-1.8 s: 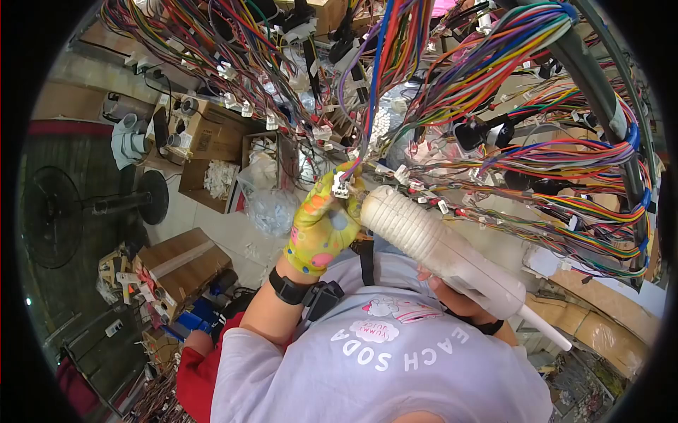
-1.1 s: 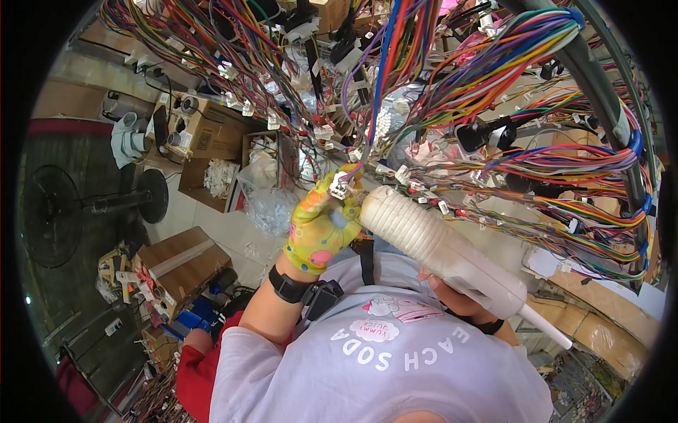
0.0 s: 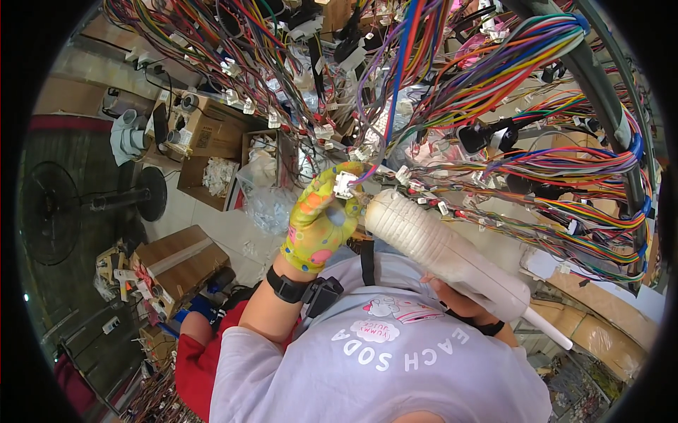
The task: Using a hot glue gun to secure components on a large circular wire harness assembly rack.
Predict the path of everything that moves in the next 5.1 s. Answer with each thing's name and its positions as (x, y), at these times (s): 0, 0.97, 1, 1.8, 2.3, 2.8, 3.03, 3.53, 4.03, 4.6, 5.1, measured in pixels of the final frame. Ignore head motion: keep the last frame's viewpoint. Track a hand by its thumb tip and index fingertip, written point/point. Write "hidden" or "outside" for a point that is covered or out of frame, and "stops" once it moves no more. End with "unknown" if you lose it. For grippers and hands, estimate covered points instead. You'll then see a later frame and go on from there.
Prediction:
white hot glue gun: (448, 256) (450, 260) (450, 259) (453, 260) (453, 259) (451, 257) (454, 257) (447, 265) (455, 257) (467, 257) (478, 257)
multicolored wire harness with white connectors: (405, 72) (408, 69) (408, 69) (407, 71) (406, 71) (401, 73) (401, 72) (397, 78) (402, 61) (399, 40) (409, 42)
left hand: (325, 186)/(348, 163) (330, 189)/(350, 160) (331, 190)/(351, 160) (327, 191)/(348, 161) (328, 191)/(351, 163) (334, 192)/(358, 169) (328, 193)/(360, 176) (328, 195)/(362, 170) (337, 170)/(358, 140) (352, 152)/(365, 130) (414, 117)/(413, 94)
right hand: (431, 289)/(431, 267) (437, 282)/(435, 263) (435, 282)/(434, 264) (434, 291)/(435, 264) (434, 291)/(435, 264) (436, 286)/(434, 267) (435, 289)/(434, 261) (431, 294)/(432, 266) (438, 286)/(434, 265) (449, 290)/(449, 268) (456, 291)/(462, 268)

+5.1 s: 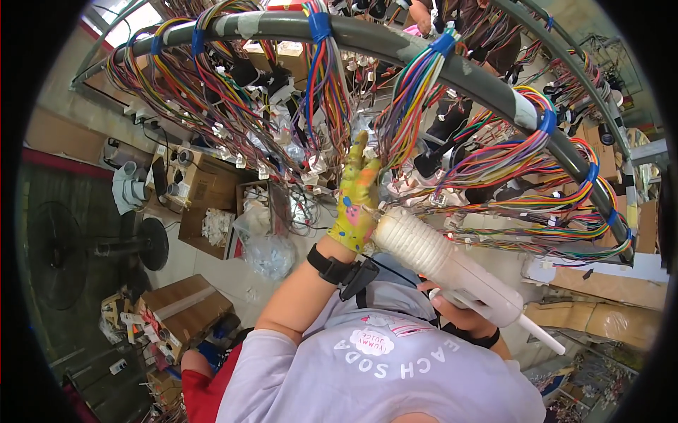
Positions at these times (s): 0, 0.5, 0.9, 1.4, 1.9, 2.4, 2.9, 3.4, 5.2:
white hot glue gun: (448, 268) (457, 275) (450, 288) (415, 276) (427, 267) (402, 227) (401, 226) (466, 291) (455, 263)
multicolored wire harness with white connectors: (408, 104) (420, 123) (424, 151) (460, 188) (442, 159) (428, 134) (427, 135) (417, 128) (429, 130)
left hand: (370, 157)/(370, 137) (367, 227)/(357, 199) (362, 298)/(365, 274) (374, 327)/(378, 283) (371, 292)/(374, 269) (359, 270)/(356, 253) (355, 264)/(353, 236) (372, 241)/(366, 210) (371, 243)/(368, 229)
right hand: (432, 301)/(434, 279) (438, 307)/(436, 276) (433, 325)/(441, 280) (405, 319)/(403, 283) (411, 328)/(411, 277) (383, 309)/(382, 241) (387, 298)/(391, 236) (449, 324)/(456, 299) (422, 340)/(418, 264)

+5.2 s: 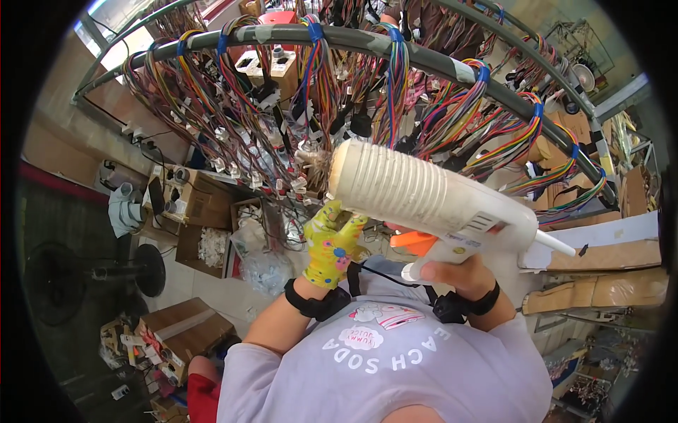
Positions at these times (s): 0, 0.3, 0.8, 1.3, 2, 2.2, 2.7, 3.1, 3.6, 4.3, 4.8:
white hot glue gun: (434, 203) (421, 198) (473, 218) (447, 252) (432, 248) (431, 249) (434, 247) (436, 249) (432, 245) (433, 253) (433, 253)
multicolored wire harness with white connectors: (394, 100) (396, 98) (391, 103) (366, 112) (357, 120) (356, 120) (358, 119) (357, 119) (350, 119) (349, 118) (356, 119)
left hand: (362, 217)/(358, 205) (368, 216)/(361, 203) (367, 210)/(361, 189) (365, 203)/(352, 188) (366, 203)/(350, 188) (366, 204)/(349, 189) (365, 202)/(346, 190) (362, 203)/(342, 190) (363, 209)/(343, 195) stops
right hand: (421, 279)/(404, 213) (413, 277)/(398, 208) (452, 285)/(446, 225) (439, 286)/(437, 258) (426, 275)/(423, 254) (427, 276)/(423, 249) (427, 274)/(423, 251) (432, 270)/(425, 247) (431, 268)/(425, 248) (433, 274)/(427, 253) (431, 276)/(425, 253)

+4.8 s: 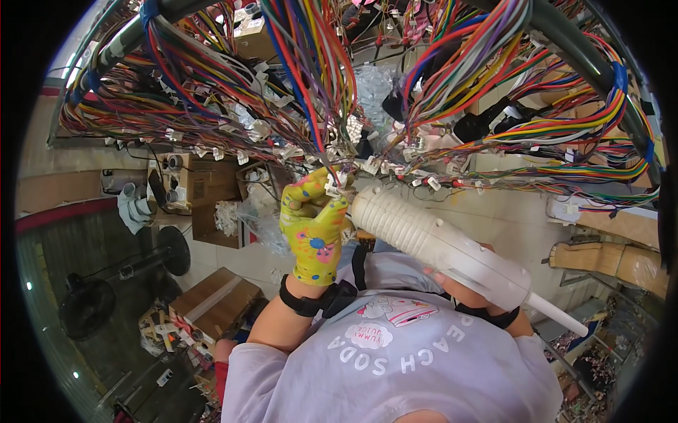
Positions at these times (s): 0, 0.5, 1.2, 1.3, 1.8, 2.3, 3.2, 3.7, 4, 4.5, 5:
multicolored wire harness with white connectors: (317, 76) (331, 74) (361, 68) (364, 66) (369, 61) (370, 60) (372, 58) (335, 75) (339, 74) (339, 74) (345, 73)
left hand: (342, 196)/(316, 185) (332, 198)/(308, 188) (314, 199)/(297, 194) (311, 200)/(294, 197) (311, 199)/(297, 197) (312, 199)/(292, 197) (311, 197)/(296, 196) (334, 204)/(316, 185) (334, 206)/(318, 187) (334, 207)/(314, 187) (333, 205)/(311, 193)
right hand: (438, 276)/(431, 248) (437, 275)/(432, 243) (433, 288)/(430, 261) (432, 289)/(429, 263) (435, 283)/(429, 266) (433, 278)/(428, 266) (438, 287)/(434, 266) (438, 289)/(433, 270) (433, 291)/(426, 273) (442, 282)/(432, 261) (437, 283)/(430, 262)

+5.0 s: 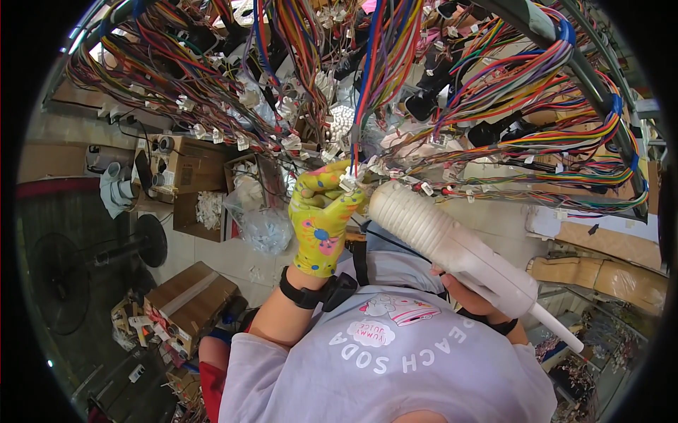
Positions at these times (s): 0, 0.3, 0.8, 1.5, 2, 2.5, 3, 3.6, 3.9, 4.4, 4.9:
multicolored wire harness with white connectors: (386, 68) (392, 67) (390, 67) (381, 69) (382, 69) (373, 69) (371, 69) (377, 72) stops
left hand: (356, 191)/(335, 177) (357, 190)/(334, 183) (357, 193)/(330, 181) (357, 192)/(336, 177) (357, 192)/(336, 174) (341, 186)/(341, 167) (344, 186)/(351, 164) (335, 179)/(359, 167) (329, 184)/(353, 170) (334, 180)/(359, 167) (328, 184)/(352, 169)

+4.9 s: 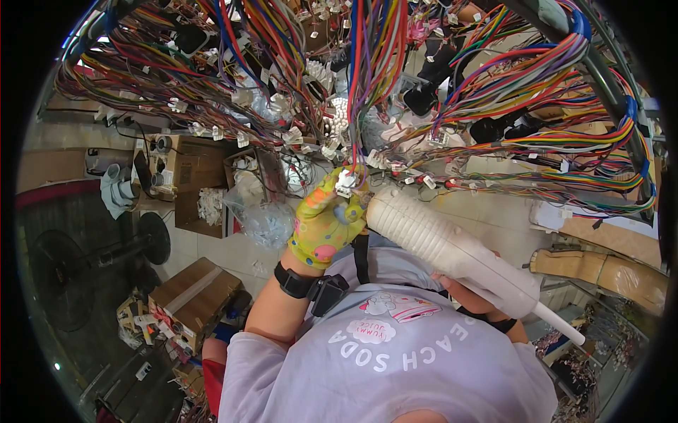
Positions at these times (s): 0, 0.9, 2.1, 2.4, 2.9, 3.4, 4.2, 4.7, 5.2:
white hot glue gun: (452, 252) (451, 252) (454, 249) (461, 245) (466, 233) (459, 234) (452, 241) (466, 236) (470, 238)
multicolored wire harness with white connectors: (375, 66) (374, 66) (378, 63) (370, 57) (366, 54) (372, 55) (373, 55) (363, 48) (387, 42)
left hand: (323, 185)/(349, 168) (324, 184)/(352, 171) (334, 182)/(347, 154) (337, 168)/(347, 135) (342, 167)/(356, 141) (346, 166)/(359, 143) (347, 168)/(353, 137) (342, 166)/(346, 134) (303, 177)/(306, 172)
right hand: (440, 281)/(436, 266) (438, 285)/(442, 251) (443, 276)/(442, 251) (447, 279)/(446, 250) (448, 269)/(445, 252) (446, 267)/(442, 253) (446, 277)/(446, 239) (450, 278)/(456, 227) (453, 284)/(453, 240)

